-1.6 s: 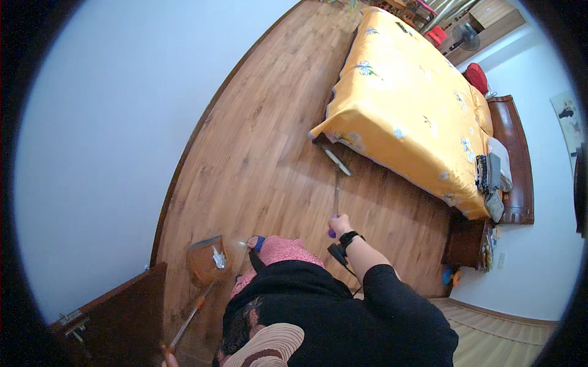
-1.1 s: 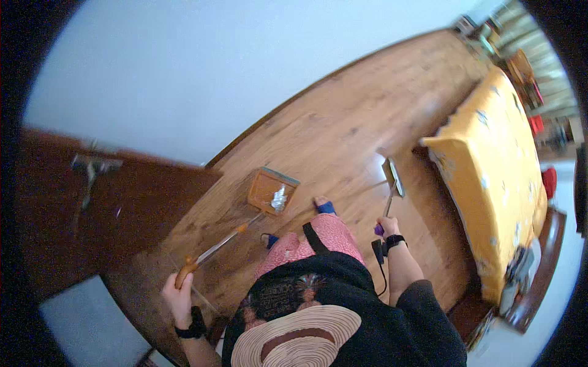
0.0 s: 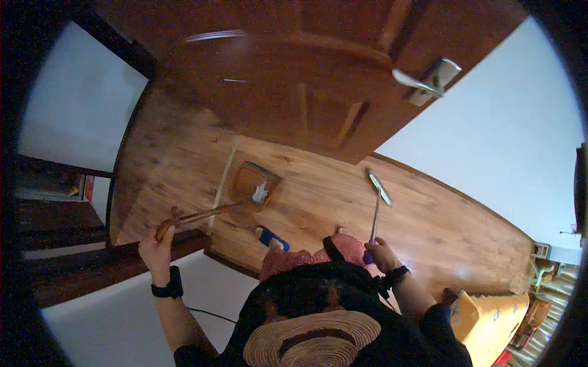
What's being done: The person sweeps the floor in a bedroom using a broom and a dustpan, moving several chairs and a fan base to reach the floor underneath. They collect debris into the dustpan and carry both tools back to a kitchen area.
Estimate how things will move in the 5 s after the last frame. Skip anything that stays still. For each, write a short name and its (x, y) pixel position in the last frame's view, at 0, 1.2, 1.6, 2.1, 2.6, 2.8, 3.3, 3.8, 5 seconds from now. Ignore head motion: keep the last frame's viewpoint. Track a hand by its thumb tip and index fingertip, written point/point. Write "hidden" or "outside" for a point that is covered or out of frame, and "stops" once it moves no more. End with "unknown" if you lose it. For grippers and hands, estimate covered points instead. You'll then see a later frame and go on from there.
broom with purple grip: (377, 209) (189, 132) (175, 124) (146, 113) (129, 125) (123, 130) (105, 157) (95, 197) (97, 292)
orange long-handled dustpan: (253, 189) (154, 167) (127, 153) (111, 159) (98, 186) (98, 199) (92, 229) (98, 259) (114, 338)
crumpled white paper scraps: (260, 193) (159, 170) (130, 154) (114, 156) (100, 183) (99, 196) (92, 225) (97, 255) (112, 335)
left hand: (170, 227)/(162, 230) (128, 187)/(125, 191) (106, 189)/(105, 192) (91, 207)/(91, 212) (89, 230)/(91, 235) (92, 243)/(95, 247) (93, 263)/(95, 267) (103, 293)/(106, 296) (124, 361)/(128, 363)
right hand: (366, 245)/(368, 241) (204, 154)/(207, 155) (181, 129)/(183, 132) (149, 98)/(148, 102) (128, 103)/(127, 107) (121, 116)/(119, 120) (101, 156)/(103, 157) (95, 201)/(96, 200) (93, 290)/(93, 291)

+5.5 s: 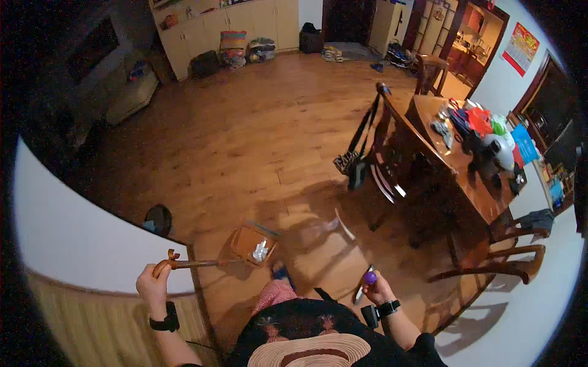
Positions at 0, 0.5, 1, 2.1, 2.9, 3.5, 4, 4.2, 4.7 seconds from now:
broom with purple grip: (365, 284) (338, 197) (334, 165) (339, 86) (384, 67) (424, 70) (445, 72) (450, 71) (453, 71)
orange long-handled dustpan: (252, 248) (256, 140) (289, 86) (344, 46) (385, 42) (419, 49) (437, 52) (442, 54) (452, 60)
crumpled white paper scraps: (260, 250) (260, 145) (291, 89) (343, 47) (384, 43) (420, 49) (437, 53) (442, 54) (452, 61)
left hand: (168, 266)/(159, 270) (201, 128)/(195, 126) (243, 63)/(239, 62) (322, 25)/(320, 23) (374, 28)/(373, 27) (407, 33)/(405, 32) (427, 41)/(426, 40) (433, 43)/(431, 42) (444, 52)/(443, 50)
right hand: (374, 268)/(366, 275) (337, 201)/(330, 206) (322, 168)/(315, 171) (343, 87)/(338, 86) (388, 69)/(384, 67) (431, 74)/(428, 72) (450, 74)/(448, 73) stops

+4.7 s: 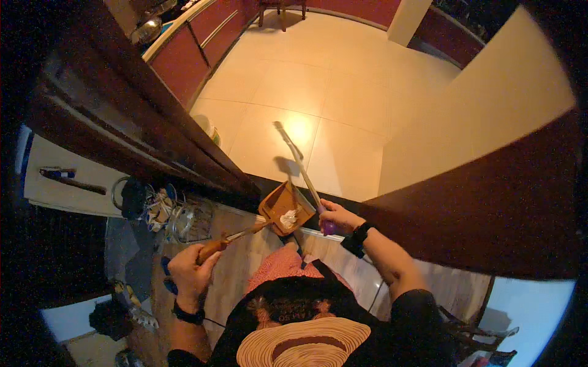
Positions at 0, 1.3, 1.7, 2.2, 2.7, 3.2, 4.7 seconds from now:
broom with purple grip: (304, 172) (345, 132) (356, 156) (349, 178) (384, 151) (389, 173) (385, 175)
orange long-handled dustpan: (284, 209) (330, 163) (338, 163) (323, 175) (317, 161) (275, 145) (248, 178)
crumpled white paper scraps: (288, 218) (336, 166) (342, 166) (327, 179) (324, 157) (281, 133) (178, 127)
left hand: (217, 247)/(205, 242) (295, 214)/(285, 212) (309, 192)/(300, 192) (301, 199)/(289, 203) (274, 285)/(273, 288) (305, 333)/(311, 330) (298, 294)/(298, 296)
right hand: (320, 208)/(315, 201) (382, 148)/(379, 147) (382, 186)/(379, 185) (408, 221)/(405, 216) (407, 188)/(407, 188) (412, 195)/(413, 194) (409, 199)/(407, 193)

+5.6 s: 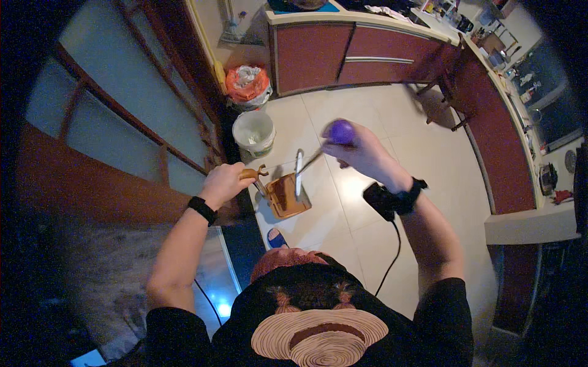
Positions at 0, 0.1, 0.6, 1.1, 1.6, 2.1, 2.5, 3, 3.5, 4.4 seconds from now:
broom with purple grip: (309, 162) (284, 157) (226, 141) (221, 143) (216, 147) hidden hidden hidden hidden hidden
orange long-handled dustpan: (285, 196) (275, 189) (244, 167) (241, 167) (279, 186) (279, 186) hidden hidden hidden hidden
left hand: (253, 178)/(241, 175) (248, 171)/(237, 169) (220, 144)/(216, 139) (213, 138)/(207, 134) (211, 208)/(208, 199) (139, 291)/(144, 293) unknown
right hand: (325, 148)/(326, 139) (289, 138)/(289, 124) (223, 124)/(223, 114) (213, 123)/(212, 110) (221, 127)/(219, 112) (234, 203)/(231, 199) (163, 239)/(163, 236) (116, 241)/(117, 239) (102, 268)/(103, 266) (74, 297)/(75, 296)

